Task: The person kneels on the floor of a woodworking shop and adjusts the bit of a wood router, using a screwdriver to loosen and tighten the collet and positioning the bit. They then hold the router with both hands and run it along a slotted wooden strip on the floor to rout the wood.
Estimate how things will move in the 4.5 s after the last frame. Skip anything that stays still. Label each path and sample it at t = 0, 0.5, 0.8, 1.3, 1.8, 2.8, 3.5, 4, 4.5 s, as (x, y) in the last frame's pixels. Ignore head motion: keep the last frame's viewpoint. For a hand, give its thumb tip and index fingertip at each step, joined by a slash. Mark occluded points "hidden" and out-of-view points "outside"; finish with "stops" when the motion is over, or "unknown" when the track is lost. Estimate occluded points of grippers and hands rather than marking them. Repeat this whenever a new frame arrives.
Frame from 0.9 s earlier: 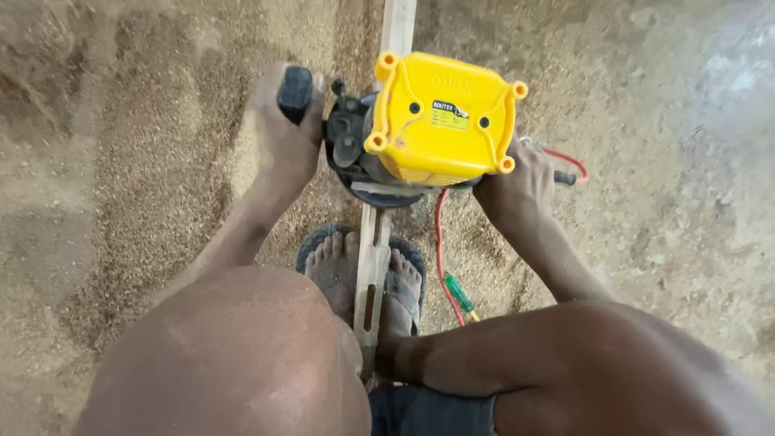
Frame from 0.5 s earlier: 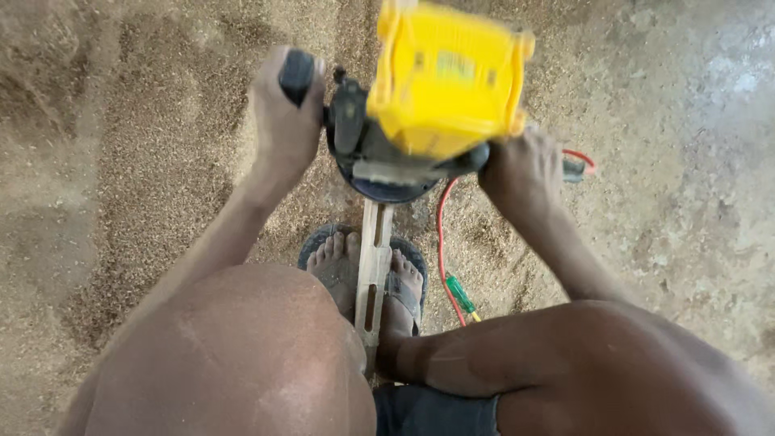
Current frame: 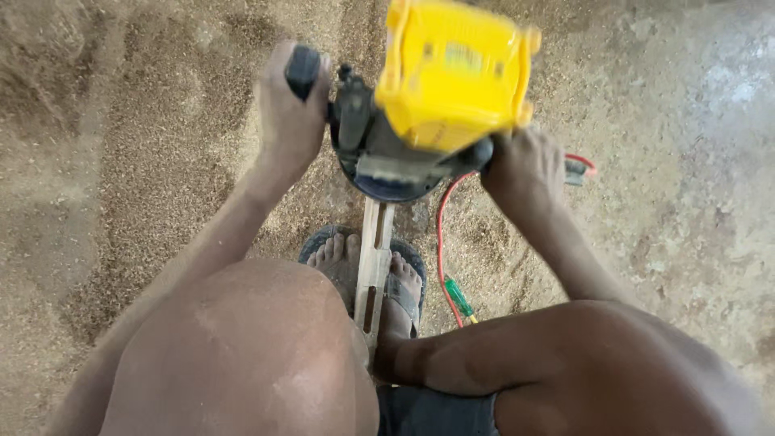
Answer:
yellow and black wood router: (429, 102) (436, 89) (431, 92) (436, 75) (431, 87) (434, 70) (429, 84) (434, 70) (435, 56)
left hand: (327, 68)/(315, 79) (326, 65)/(313, 63) (329, 59)/(315, 68) (329, 53)/(321, 59) (329, 51)/(319, 62) (333, 32)/(321, 45) (330, 43)/(319, 58) (331, 39)/(320, 43) (333, 15)/(324, 25)
right hand: (501, 150)/(492, 141) (497, 143)/(496, 121) (494, 133)/(496, 126) (488, 130)/(496, 119) (494, 130)/(493, 130) (478, 133)/(506, 115) (498, 129)/(497, 123) (475, 128)/(498, 106) (490, 103)/(501, 87)

